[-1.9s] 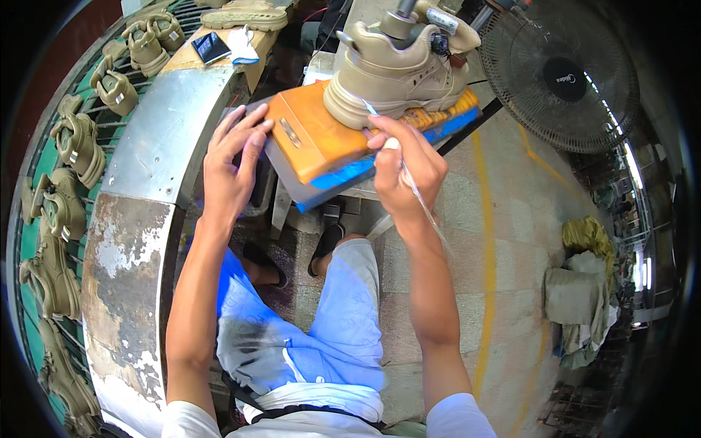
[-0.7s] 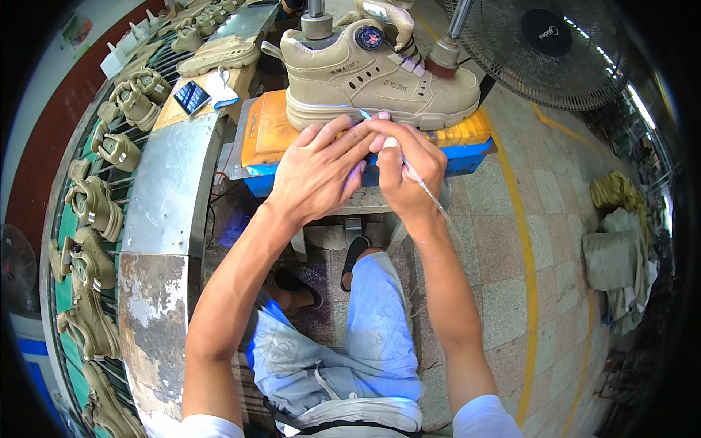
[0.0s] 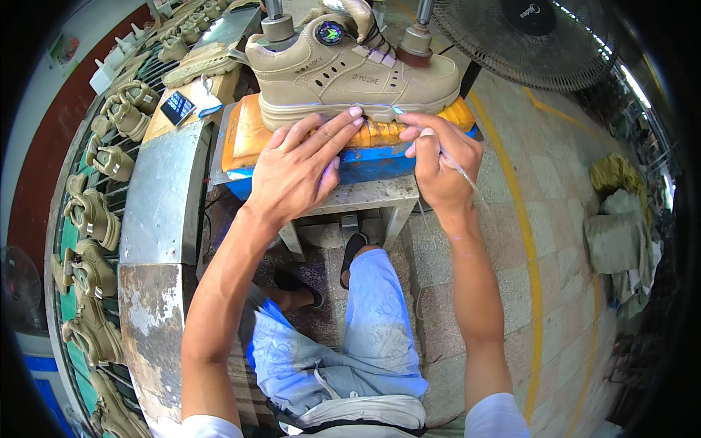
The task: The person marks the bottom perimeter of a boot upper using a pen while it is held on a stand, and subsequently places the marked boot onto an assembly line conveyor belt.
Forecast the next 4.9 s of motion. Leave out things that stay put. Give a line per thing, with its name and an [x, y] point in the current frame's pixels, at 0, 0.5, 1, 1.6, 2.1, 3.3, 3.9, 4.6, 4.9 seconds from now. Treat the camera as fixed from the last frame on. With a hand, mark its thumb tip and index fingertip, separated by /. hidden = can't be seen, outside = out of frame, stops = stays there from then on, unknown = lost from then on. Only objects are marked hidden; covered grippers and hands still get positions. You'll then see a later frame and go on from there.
tan boot upper with dial: [353, 68] [353, 68] [353, 68] [353, 68] [313, 86] hidden [138, 377] [102, 336] [100, 329]
tan rubber sole: [356, 112] [356, 112] [356, 112] [356, 112] [307, 133] [264, 112] [347, 80] [359, 77] [365, 77]
corded marking pen: [425, 134] [433, 139] [467, 149] [495, 168] [394, 116] hidden hidden hidden hidden
orange and blue swivel platform: [350, 148] [354, 148] [358, 156] [341, 143] [344, 189] [305, 162] stops
left hand: [329, 164]/[357, 120] [315, 163]/[344, 122] [295, 161]/[327, 129] [231, 154]/[220, 134] [310, 202]/[303, 174] [139, 412]/[128, 401] [141, 405]/[122, 400] [100, 346]/[86, 351] [95, 343]/[86, 348]
right hand: [417, 128]/[406, 118] [426, 133]/[417, 123] [465, 142]/[451, 133] [495, 172]/[473, 140] [324, 162]/[372, 111] [309, 142]/[329, 93] [414, 104]/[424, 76] [421, 101]/[434, 77] [429, 100]/[445, 74]

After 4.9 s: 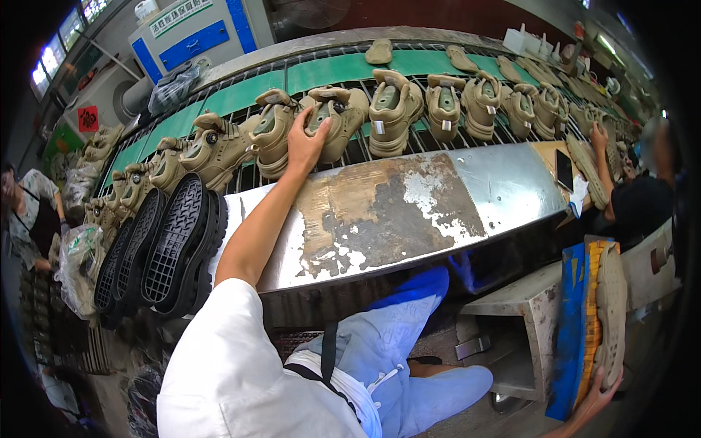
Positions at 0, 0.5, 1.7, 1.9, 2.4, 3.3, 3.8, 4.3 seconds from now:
tan rubber sole: [610, 315] [508, 254] hidden hidden hidden hidden hidden hidden
left hand: [332, 122]/[315, 106] [443, 197]/[452, 203] [449, 270]/[459, 265] [451, 271]/[457, 267] [449, 269]/[455, 265] stops
right hand: [606, 370]/[620, 369] [548, 340]/[586, 303] [620, 356]/[621, 355] [620, 353]/[619, 356] [618, 350]/[617, 353] stops

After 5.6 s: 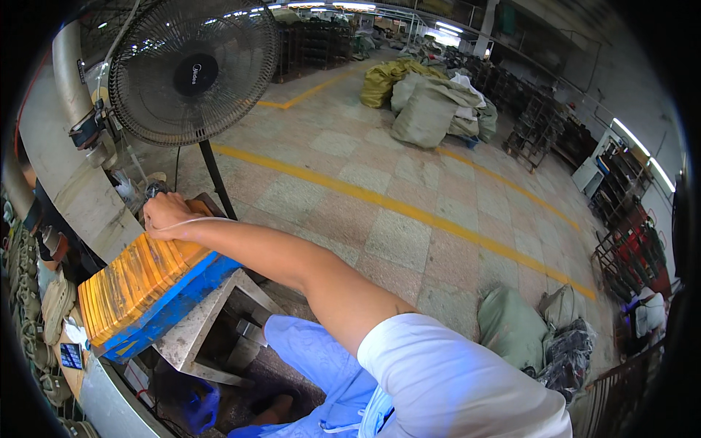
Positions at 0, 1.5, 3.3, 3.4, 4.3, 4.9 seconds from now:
right hand: [152, 221]/[154, 223] [166, 209]/[165, 206] [164, 177]/[168, 175] [163, 178]/[167, 176] [161, 179]/[164, 174] [163, 172]/[166, 168]

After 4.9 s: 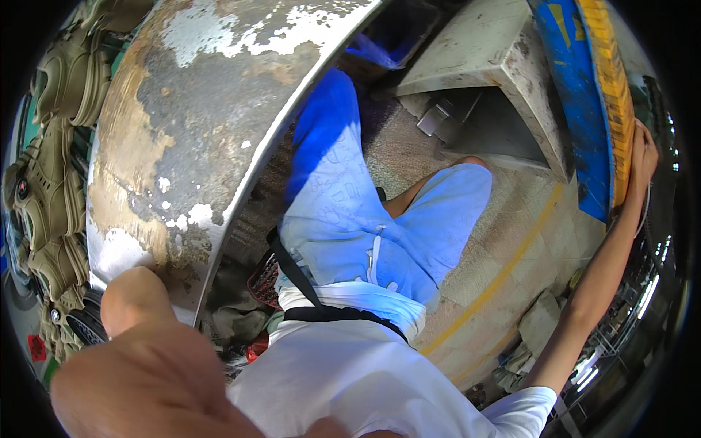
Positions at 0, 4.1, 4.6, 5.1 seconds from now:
left hand: [391, 350]/[428, 344] [330, 92]/[354, 88] [355, 63]/[386, 65] [365, 74]/[386, 71]

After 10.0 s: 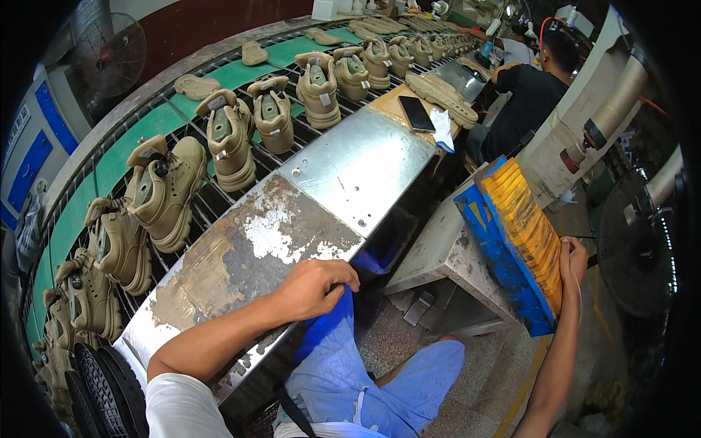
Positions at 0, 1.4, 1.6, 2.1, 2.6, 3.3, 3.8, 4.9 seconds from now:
tan boot with sole: [122, 247] [122, 247] [122, 247] [122, 247] [122, 247] [122, 247] [124, 240] [322, 320]
right hand: [566, 237]/[563, 241] [568, 236]/[565, 239] [568, 236]/[565, 238] [568, 236]/[566, 238] [568, 237]/[566, 238] [569, 236]/[567, 238] [568, 234]/[566, 234] [338, 353]/[373, 296]

